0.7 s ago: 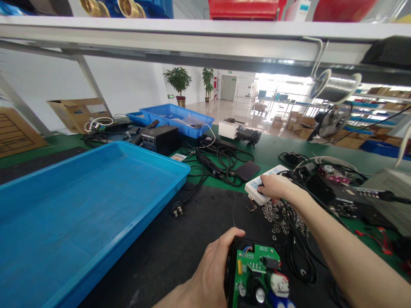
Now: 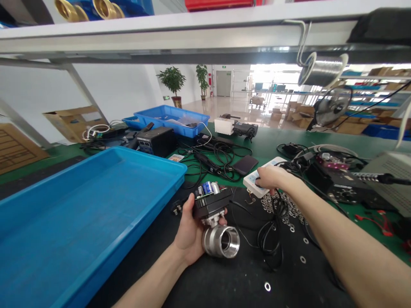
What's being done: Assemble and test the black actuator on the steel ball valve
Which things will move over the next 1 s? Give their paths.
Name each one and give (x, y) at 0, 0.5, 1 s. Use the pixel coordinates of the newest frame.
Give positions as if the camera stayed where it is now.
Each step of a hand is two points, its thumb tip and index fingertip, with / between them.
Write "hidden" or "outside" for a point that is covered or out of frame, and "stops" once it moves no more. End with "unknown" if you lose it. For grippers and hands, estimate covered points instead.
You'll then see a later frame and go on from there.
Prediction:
black actuator with steel ball valve and cord: (215, 214) (210, 216) (210, 221)
left hand: (198, 195)/(222, 200) (190, 193)/(221, 197) (189, 194)/(220, 210)

